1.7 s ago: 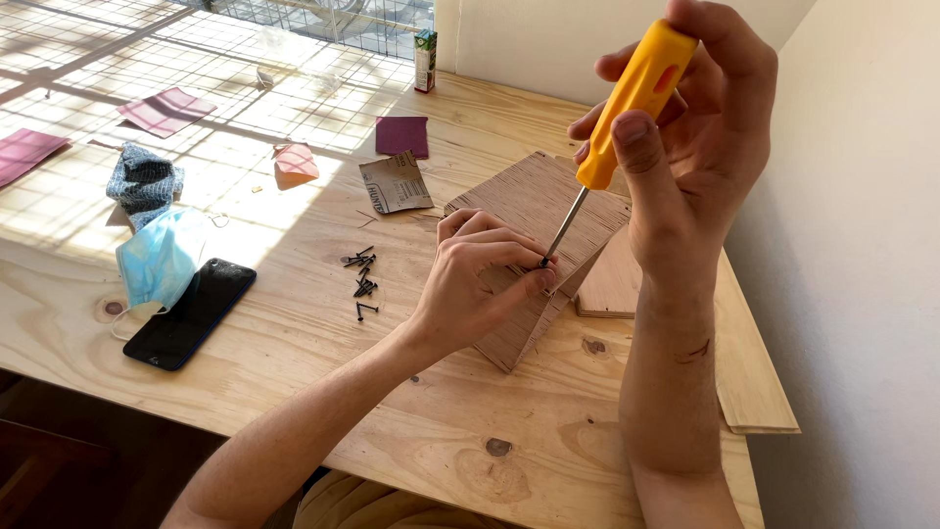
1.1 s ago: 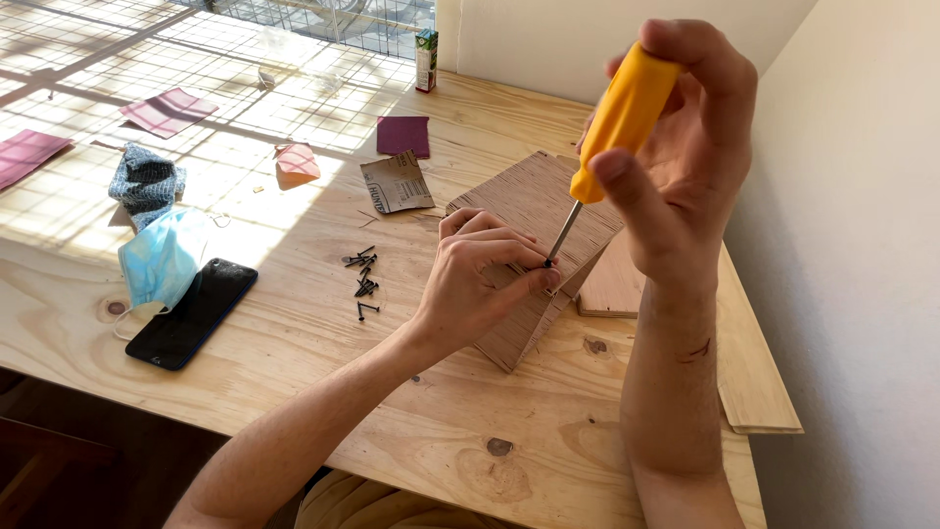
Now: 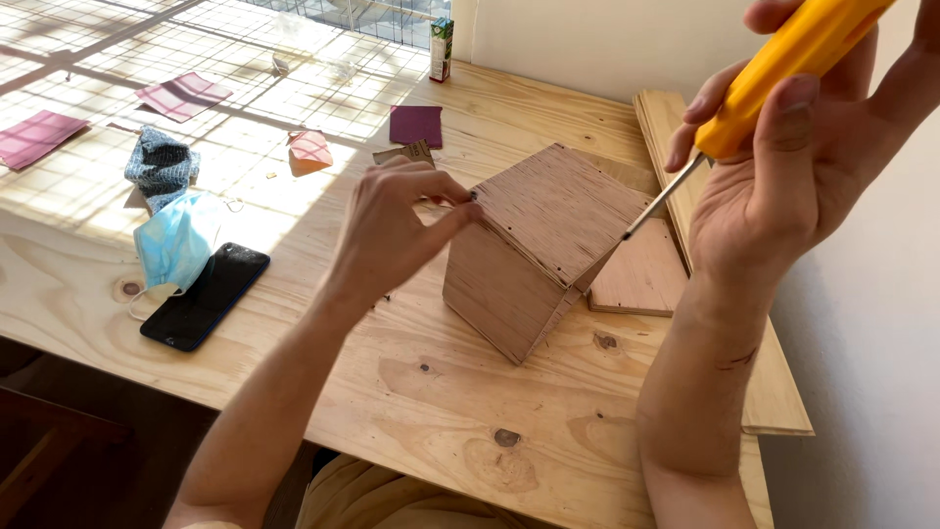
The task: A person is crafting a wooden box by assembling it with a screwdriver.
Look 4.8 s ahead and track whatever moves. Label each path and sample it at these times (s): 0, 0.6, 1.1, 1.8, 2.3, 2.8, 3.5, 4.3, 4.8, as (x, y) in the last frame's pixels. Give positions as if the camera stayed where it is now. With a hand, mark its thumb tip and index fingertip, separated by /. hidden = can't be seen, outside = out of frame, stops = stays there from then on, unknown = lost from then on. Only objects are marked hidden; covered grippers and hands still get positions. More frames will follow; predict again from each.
yellow-handled screwdriver: (756, 100) (745, 117) (938, 199) outside outside outside outside (924, 259) (847, 211)
three-sided plywood box: (511, 291) (511, 291) (511, 291) (511, 291) (511, 291) (533, 263) (500, 280) (513, 284) (546, 276)
square plywood panel: (560, 210) (560, 210) (571, 200) (682, 289) (668, 277) stops
left hand: (481, 214)/(471, 209) (446, 202)/(424, 204) (521, 169)/(515, 187) (635, 291)/(630, 286) (643, 378)/(656, 347) (532, 314)/(492, 253) (555, 199)/(522, 191) (489, 242)/(500, 222) (466, 227)/(470, 223)
right hand: (714, 86)/outside (762, 68)/outside outside outside outside outside outside outside outside/(912, 125)

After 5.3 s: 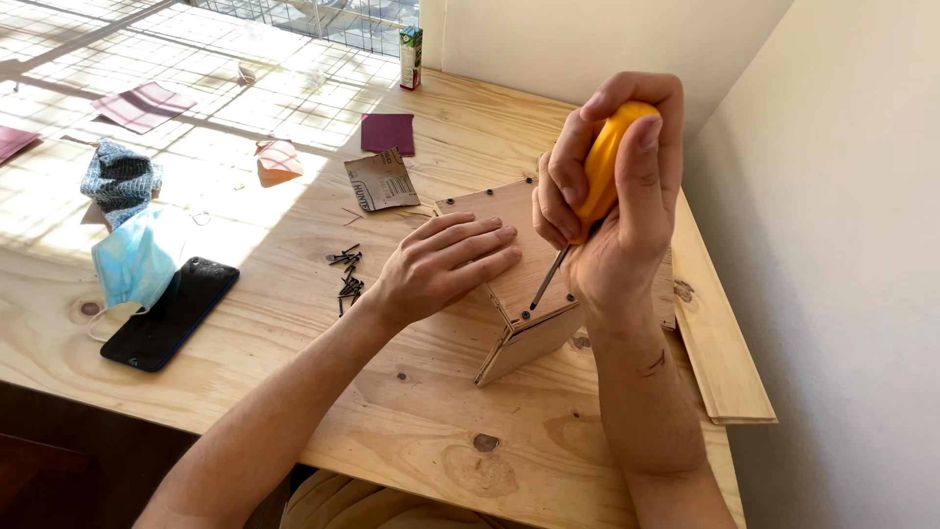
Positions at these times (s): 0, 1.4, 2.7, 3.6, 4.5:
yellow-handled screwdriver: (595, 191) (558, 190) (568, 173) (536, 233) (553, 238)
black screw: (526, 314) (504, 282) stops
left hand: (490, 262)/(517, 253) (483, 228)/(505, 216) (479, 238)/(504, 218) (478, 239)/(507, 217) (500, 246)/(508, 219)
right hand: (644, 118)/(595, 124) (585, 113)/(575, 99) (630, 99)/(587, 96) (603, 117)/(602, 184) (707, 138)/(659, 210)

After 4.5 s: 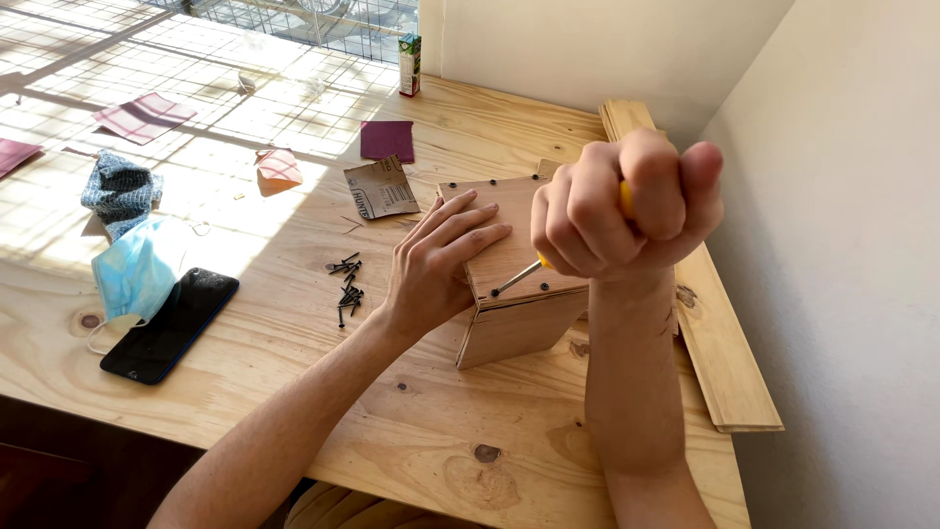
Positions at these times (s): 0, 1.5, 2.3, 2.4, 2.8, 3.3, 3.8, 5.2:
yellow-handled screwdriver: (549, 256) (545, 201) (536, 253) (544, 213) (535, 238) (553, 207) (555, 192) (549, 192)
left hand: (499, 256)/(506, 229) (476, 257)/(506, 229) (476, 255)/(505, 228) (468, 265)/(504, 227) (478, 257)/(505, 228) (478, 259)/(505, 227) (484, 256)/(504, 228) (470, 258)/(505, 227)
right hand: (705, 155)/(657, 225) (554, 135)/(563, 135) (684, 152)/(637, 222) (608, 123)/(565, 168) (656, 118)/(613, 188) (621, 96)/(560, 157) (616, 93)/(576, 122) (597, 98)/(569, 123)

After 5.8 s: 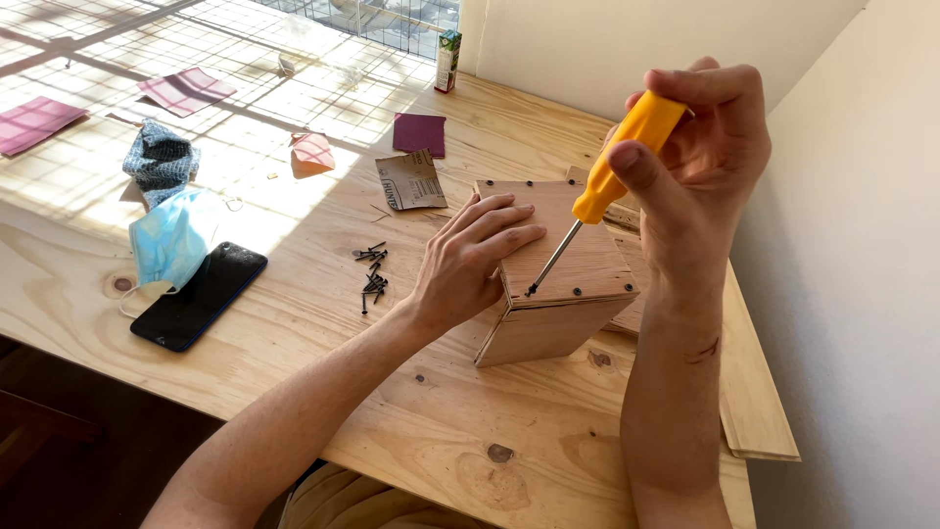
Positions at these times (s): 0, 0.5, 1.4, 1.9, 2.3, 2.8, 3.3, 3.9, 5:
yellow-handled screwdriver: (607, 184) (612, 198) (609, 204) (616, 202) (613, 186) (608, 182) (608, 182) (613, 191) (619, 174)
left hand: (502, 256)/(541, 231) (498, 259)/(541, 233) (493, 261)/(540, 231) (529, 253)/(541, 231) (527, 253)/(540, 232) (525, 254)/(539, 233) (515, 256)/(540, 232) (515, 256)/(538, 232) (506, 261)/(538, 231)
right hand: (616, 146)/(657, 95) (624, 176)/(656, 114) (612, 147)/(658, 133) (627, 137)/(674, 135) (630, 118)/(654, 104) (632, 109)/(623, 84) (621, 165)/(669, 98) (621, 190)/(688, 118) (666, 140)/(696, 89)

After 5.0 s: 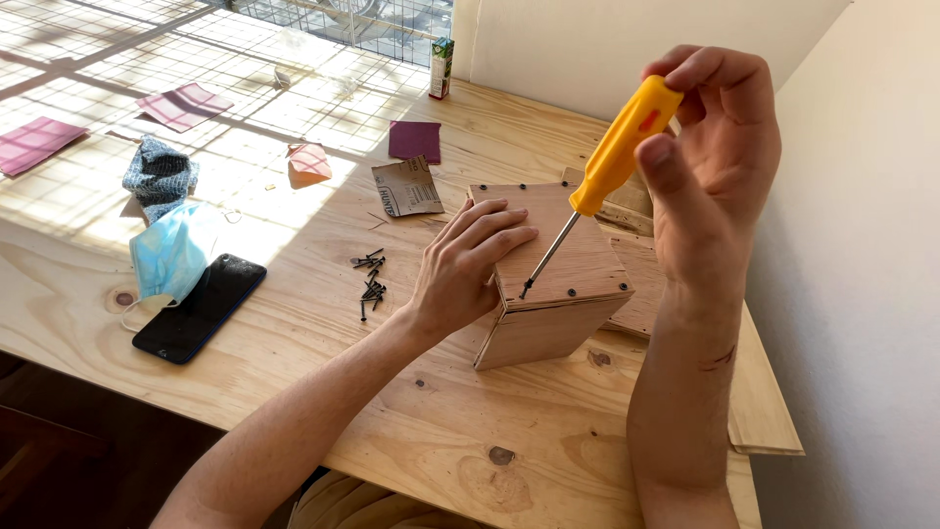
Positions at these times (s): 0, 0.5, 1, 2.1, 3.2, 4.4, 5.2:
yellow-handled screwdriver: (605, 172) (598, 175) (598, 173) (675, 178) (658, 198) (628, 198) (603, 193)
black screw: (526, 288) (525, 288) (526, 289) (431, 219) hidden hidden hidden
black screw: (571, 292) (571, 292) (571, 292) (571, 292) (573, 291) (553, 284) (546, 282)
left hand: (502, 262)/(532, 232) (497, 259)/(533, 233) (484, 264)/(530, 249) (431, 231)/(426, 232) (555, 308)/(539, 269) (526, 300)/(527, 279) (531, 299)/(523, 274)
right hand: (649, 137)/(678, 86) (647, 152)/(651, 93) (650, 139)/(653, 85) (729, 125)/(709, 99) (711, 113)/(693, 149) (691, 100)/(652, 156) (645, 118)/(619, 141)

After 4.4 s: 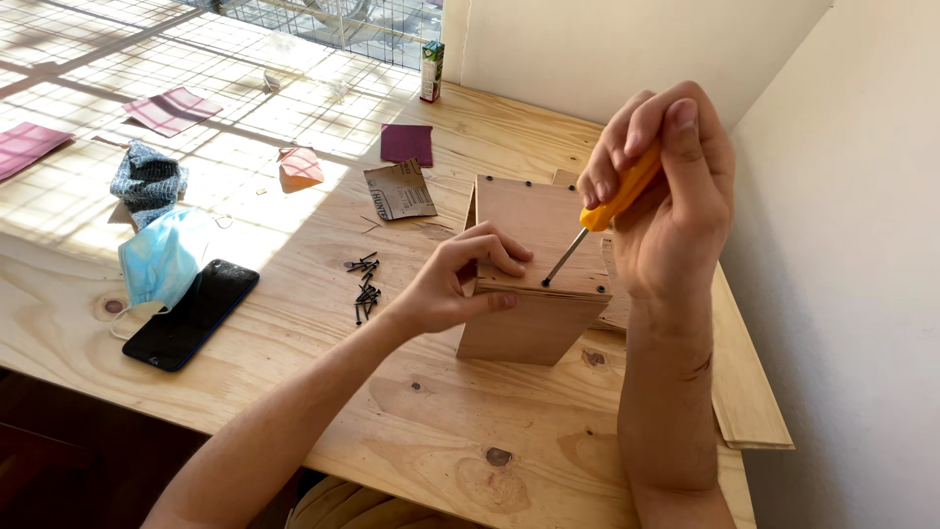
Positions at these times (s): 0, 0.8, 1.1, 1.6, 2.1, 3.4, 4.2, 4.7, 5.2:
yellow-handled screwdriver: (617, 198) (592, 193) (599, 192) (588, 203) (610, 201) (608, 188) (609, 227) (607, 228) (614, 224)
right hand: (677, 102)/(640, 156) (632, 120)/(608, 143) (674, 90)/(620, 137) (640, 132)/(623, 174) (703, 96)/(683, 156) (675, 94)/(635, 135) (758, 118)/(706, 197) (740, 123)/(702, 197) (786, 96)/(719, 191)

